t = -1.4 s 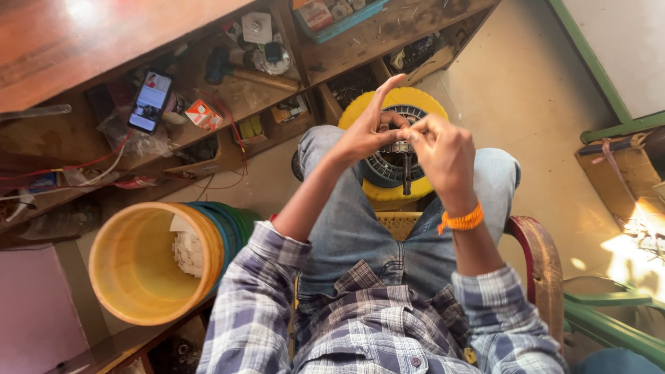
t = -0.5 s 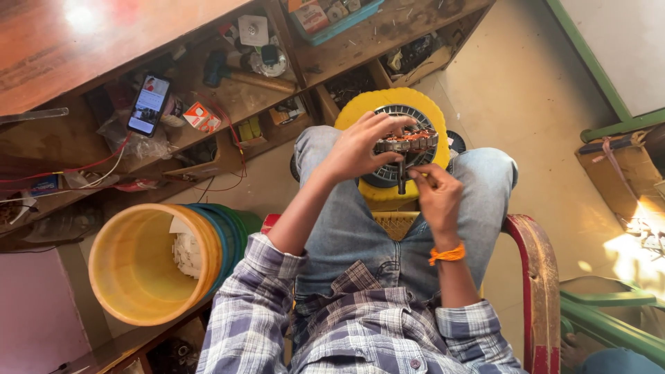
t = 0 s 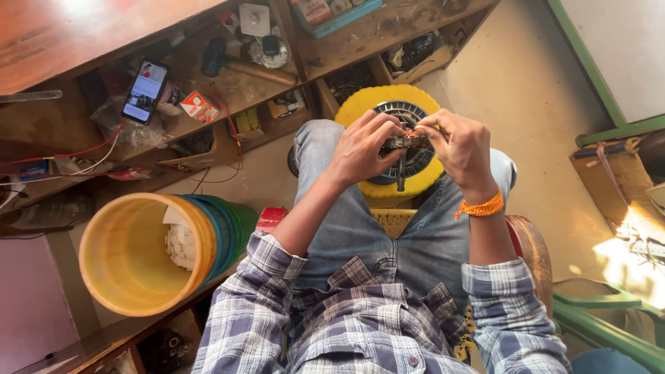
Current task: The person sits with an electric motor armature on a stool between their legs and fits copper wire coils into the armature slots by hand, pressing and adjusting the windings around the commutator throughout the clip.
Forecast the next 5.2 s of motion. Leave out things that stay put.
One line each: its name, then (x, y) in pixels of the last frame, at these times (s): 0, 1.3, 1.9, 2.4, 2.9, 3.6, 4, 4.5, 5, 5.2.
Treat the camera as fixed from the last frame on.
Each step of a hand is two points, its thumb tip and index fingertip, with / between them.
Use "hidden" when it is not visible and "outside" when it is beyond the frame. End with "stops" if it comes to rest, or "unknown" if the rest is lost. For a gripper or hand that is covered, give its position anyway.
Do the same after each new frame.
thin copper wire: (419, 128) (393, 164) (440, 132) (408, 108) (407, 137) (449, 152) (413, 119) (402, 122) (419, 170) (450, 150)
left hand: (403, 153)/(400, 135) (392, 132)/(399, 75) (406, 151)/(400, 132) (409, 122)/(387, 77) (388, 132)/(396, 71) (412, 155)/(409, 134) (412, 149)/(405, 121) (402, 132)/(395, 67) (401, 156)/(412, 112) (411, 154)/(409, 135)
right hand: (420, 125)/(424, 124) (395, 166)/(396, 163) (443, 136)/(447, 130) (411, 105)/(415, 102) (408, 137)/(413, 137) (447, 151)/(451, 154) (419, 115)/(417, 112) (406, 123)/(412, 122) (418, 165)/(420, 167) (449, 148)/(454, 151)

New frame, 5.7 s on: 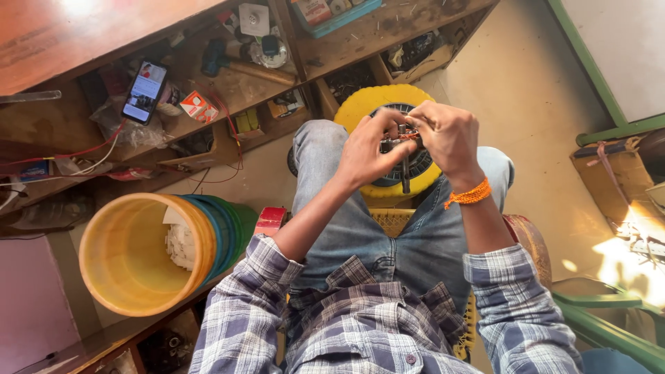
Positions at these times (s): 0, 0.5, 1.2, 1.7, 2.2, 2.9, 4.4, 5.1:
thin copper wire: (408, 117) (401, 141) (393, 165) (430, 142) (409, 117) (397, 154) (414, 111) (397, 162)
left hand: (409, 147)/(399, 117) (397, 138)/(399, 74) (395, 138)/(402, 86) (407, 156)/(414, 104) (413, 132)/(385, 71) (390, 139)/(415, 91) (415, 121)/(401, 70) (393, 138)/(401, 82)
right hand: (411, 115)/(414, 112) (405, 140)/(411, 139) (394, 167)/(395, 166) (432, 142)/(437, 140) (415, 116)/(416, 111) (401, 156)/(407, 156) (416, 109)/(419, 107) (397, 162)/(400, 163)

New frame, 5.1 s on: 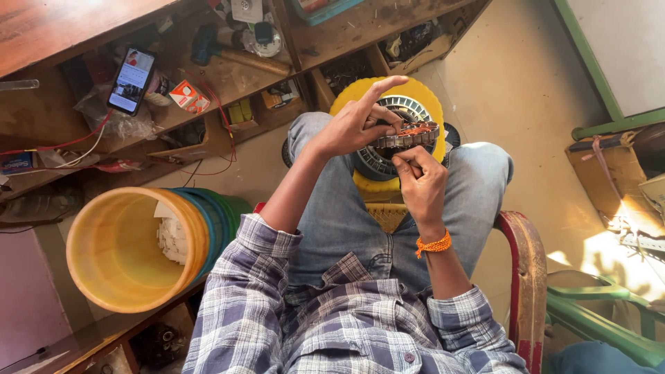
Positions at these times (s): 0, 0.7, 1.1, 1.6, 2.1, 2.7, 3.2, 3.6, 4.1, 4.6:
thin copper wire: (395, 158) (419, 165) (420, 123) (410, 105) (395, 150) (447, 147) (412, 110) (417, 108) (397, 159) (438, 156)
left hand: (391, 134)/(400, 75) (403, 154)/(412, 93) (401, 152)/(409, 92) (409, 115)/(382, 67) (390, 132)/(400, 65) (407, 152)/(406, 128) (410, 139)/(397, 107) (417, 116)/(399, 58) (390, 134)/(396, 71) (405, 157)/(411, 109)
right hand: (395, 158)/(398, 159) (417, 163)/(418, 162) (423, 123)/(426, 120) (411, 102)/(419, 101) (398, 150)/(405, 152) (446, 147)/(452, 146) (414, 108)/(416, 105) (417, 105)/(419, 102) (398, 156)/(403, 158) (435, 154)/(439, 157)

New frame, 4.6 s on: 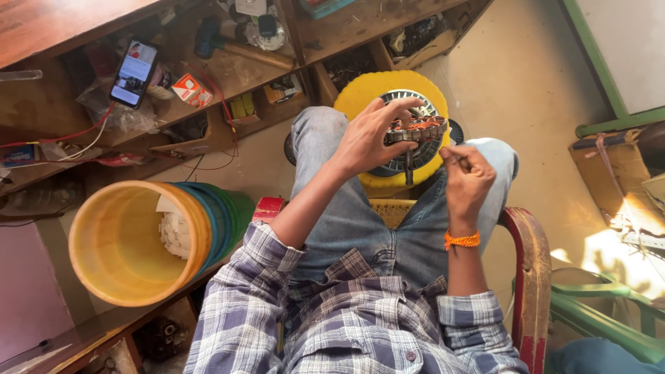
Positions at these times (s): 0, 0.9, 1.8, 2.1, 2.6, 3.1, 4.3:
thin copper wire: (444, 152) (426, 100) (439, 160) (447, 127) (421, 103) (410, 140) (423, 105)
left hand: (411, 152)/(418, 103) (426, 112)/(407, 55) (414, 154)/(422, 104) (418, 146)/(415, 107) (423, 115)/(396, 61) (400, 124)/(411, 62) (426, 122)/(399, 60)
right hand: (441, 149)/(445, 152) (428, 99)/(431, 98) (436, 159)/(437, 161) (451, 127)/(454, 124) (423, 102)/(424, 101) (412, 140)/(418, 143) (429, 101)/(426, 99)

